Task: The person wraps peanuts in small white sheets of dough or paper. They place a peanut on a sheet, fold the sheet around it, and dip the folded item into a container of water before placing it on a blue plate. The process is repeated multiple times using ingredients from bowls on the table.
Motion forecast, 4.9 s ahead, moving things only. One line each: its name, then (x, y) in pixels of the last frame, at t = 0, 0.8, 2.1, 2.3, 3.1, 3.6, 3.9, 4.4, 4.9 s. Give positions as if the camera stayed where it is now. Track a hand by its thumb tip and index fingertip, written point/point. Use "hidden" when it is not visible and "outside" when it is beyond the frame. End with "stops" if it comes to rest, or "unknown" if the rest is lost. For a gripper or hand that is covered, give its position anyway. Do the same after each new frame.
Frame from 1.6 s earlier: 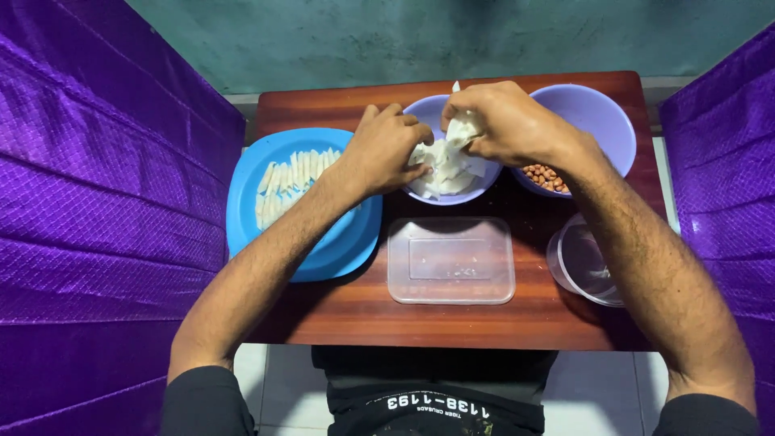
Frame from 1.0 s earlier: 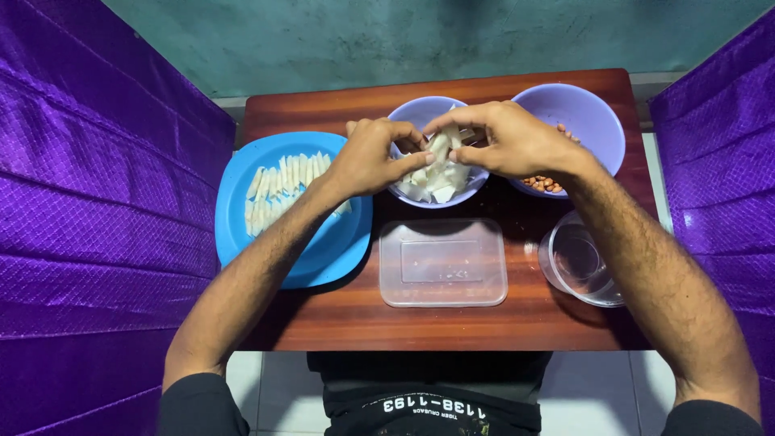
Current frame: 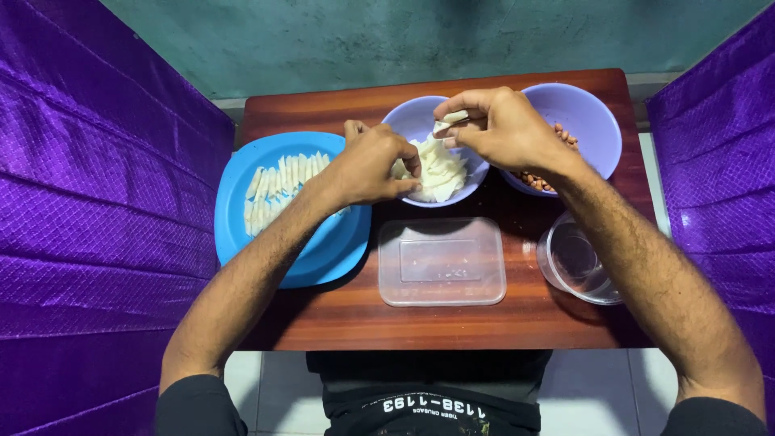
small white dough sheet: hidden hidden (430, 149) (427, 170) (443, 271) (441, 280) (439, 279) (442, 292) (431, 276)
left hand: (411, 184)/(408, 177) (424, 159)/(422, 151) (424, 151)/(421, 141) (419, 158)/(416, 158) (433, 284)/(427, 295) (431, 293)/(428, 301) (441, 292)/(429, 274) (438, 301)/(443, 283) (433, 294)/(430, 270)
right hand: (456, 138)/(440, 118) (463, 136)/(458, 125) (438, 152)/(435, 154) (441, 174)/(434, 166) (443, 255)/(439, 246) (447, 266)/(444, 265) (443, 264)/(439, 268) (441, 269)/(438, 276) (438, 288)/(431, 283)

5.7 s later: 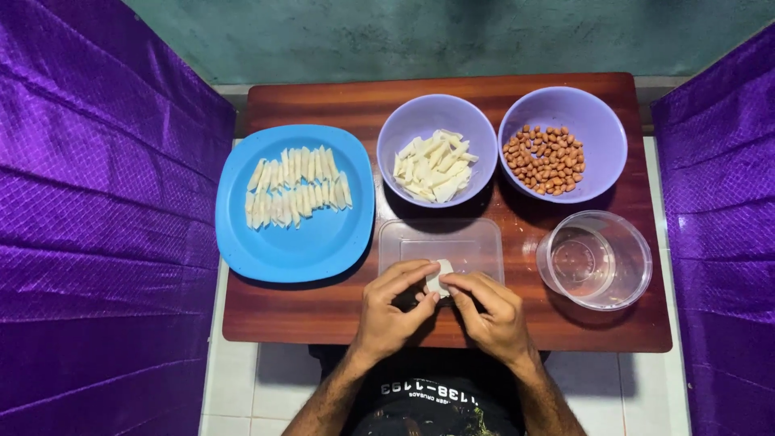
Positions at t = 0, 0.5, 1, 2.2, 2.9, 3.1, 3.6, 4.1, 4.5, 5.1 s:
small white dough sheet: (438, 277) (442, 280) (441, 292) (447, 267) (445, 261) (446, 259) (450, 254) (442, 250) (454, 254) (454, 254)
left hand: (435, 298)/(437, 267) (437, 304)/(439, 271) (441, 308)/(444, 275) (440, 291)/(438, 268) (444, 310)/(448, 278) (447, 310)/(447, 276) (447, 310)/(443, 268) (443, 307)/(439, 264) (469, 299)/(474, 262) (524, 161)/(520, 150)
right hand: (452, 295)/(446, 278) (449, 303)/(446, 289) (451, 302)/(446, 284) (457, 286)/(446, 259) (465, 280)/(461, 258) (467, 283)/(461, 255) (464, 280)/(462, 261) (466, 286)/(459, 260) (591, 242)/(580, 225) (547, 185)/(535, 180)

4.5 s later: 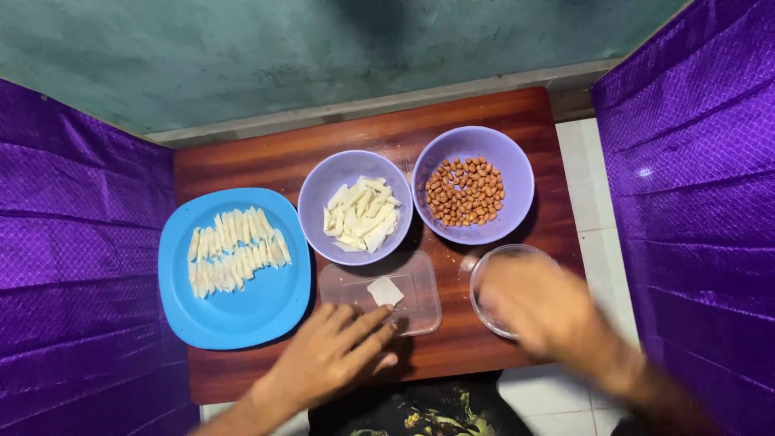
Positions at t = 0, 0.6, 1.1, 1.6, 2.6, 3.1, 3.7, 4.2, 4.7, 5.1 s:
left hand: (394, 349)/(393, 317) (444, 193)/(438, 183) (455, 191)/(453, 189) (455, 189)/(455, 195) (442, 183)/(449, 191) (442, 182)/(445, 191) (443, 178)/(443, 188) (450, 178)/(451, 185) (450, 179)/(462, 180) (448, 175)/(466, 165)
right hand: (488, 293)/(475, 281) (478, 201)/(467, 196) (500, 192)/(492, 186) (498, 184)/(485, 171) (492, 187)/(477, 169) (484, 210)/(484, 204) (476, 203)/(476, 198) (457, 225)/(467, 220) (491, 210)/(491, 198) (489, 198)/(491, 190)

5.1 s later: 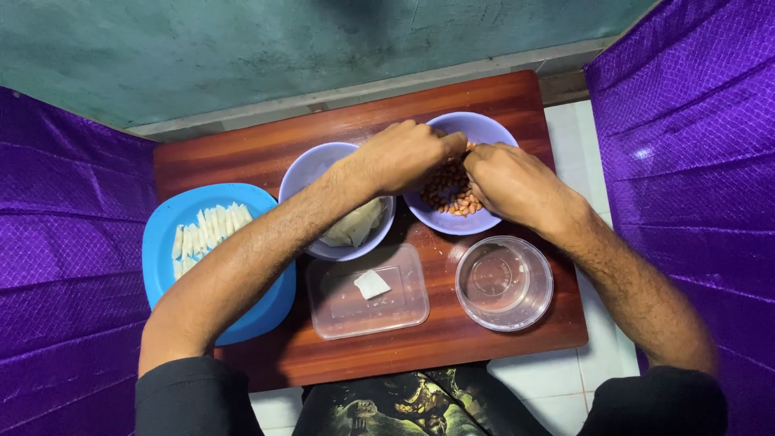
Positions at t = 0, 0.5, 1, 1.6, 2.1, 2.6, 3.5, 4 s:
left hand: (432, 159)/(452, 147) (422, 161)/(440, 157) (414, 185)/(416, 181) (370, 310)/(366, 296) (369, 313)/(369, 308) stops
right hand: (477, 182)/(479, 174) (461, 177)/(464, 175) (441, 184)/(450, 183) (409, 304)/(396, 293) (380, 302)/(377, 299) stops

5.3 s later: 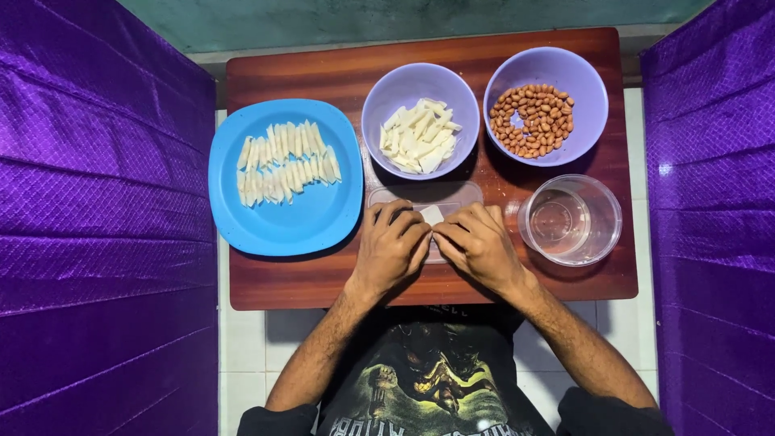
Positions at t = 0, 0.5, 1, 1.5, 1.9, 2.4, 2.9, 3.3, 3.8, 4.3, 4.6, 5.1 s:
small white dough sheet: (432, 217) (431, 216) (433, 216) (432, 216) (431, 214) (433, 213) (437, 212) (436, 211) (436, 211) (443, 219) (447, 229) (443, 229)
left hand: (430, 231)/(428, 228) (430, 231)/(428, 227) (429, 232)/(429, 224) (427, 229)/(427, 225) (428, 228)/(426, 225) (427, 230)/(425, 223) (420, 222)/(426, 216) (424, 219)/(426, 216) (421, 216)/(426, 212) (438, 232)/(435, 229) (451, 241)/(452, 229) (445, 229)/(444, 221)
right hand: (436, 231)/(437, 231) (435, 230)/(437, 226) (436, 230)/(438, 226) (436, 227)/(436, 226) (435, 225)/(437, 224) (434, 222)/(438, 221) (436, 219)/(440, 220) (434, 218)/(440, 216) (436, 216)/(441, 215) (449, 219)/(453, 219) (456, 233)/(456, 229) (507, 240)/(542, 221)

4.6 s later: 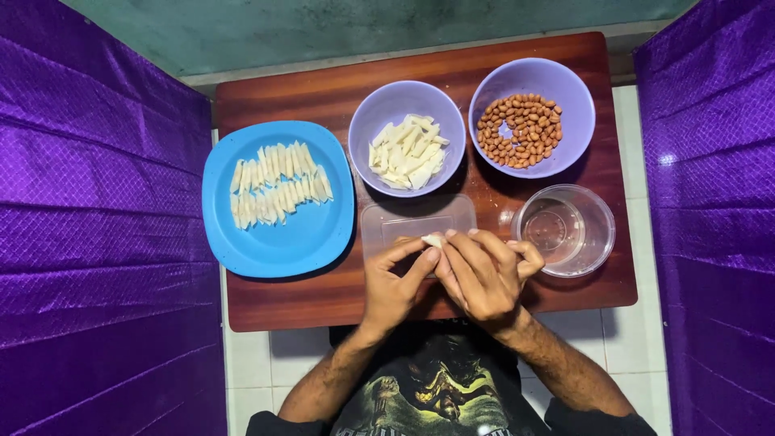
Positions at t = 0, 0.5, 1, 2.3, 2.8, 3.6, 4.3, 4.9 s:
left hand: (438, 252)/(439, 240) (433, 240)/(433, 231) (441, 245)/(423, 218) (442, 256)/(417, 262) (439, 254)/(415, 262) (441, 255)/(417, 263) (435, 251)/(410, 257) (437, 245)/(413, 255)
right hand: (440, 246)/(440, 242) (494, 249)/(528, 229) (496, 256)/(532, 232) (448, 272)/(457, 261) (453, 275)/(458, 263) (447, 267)/(453, 253) (457, 254)/(442, 238) (452, 258)/(437, 236)

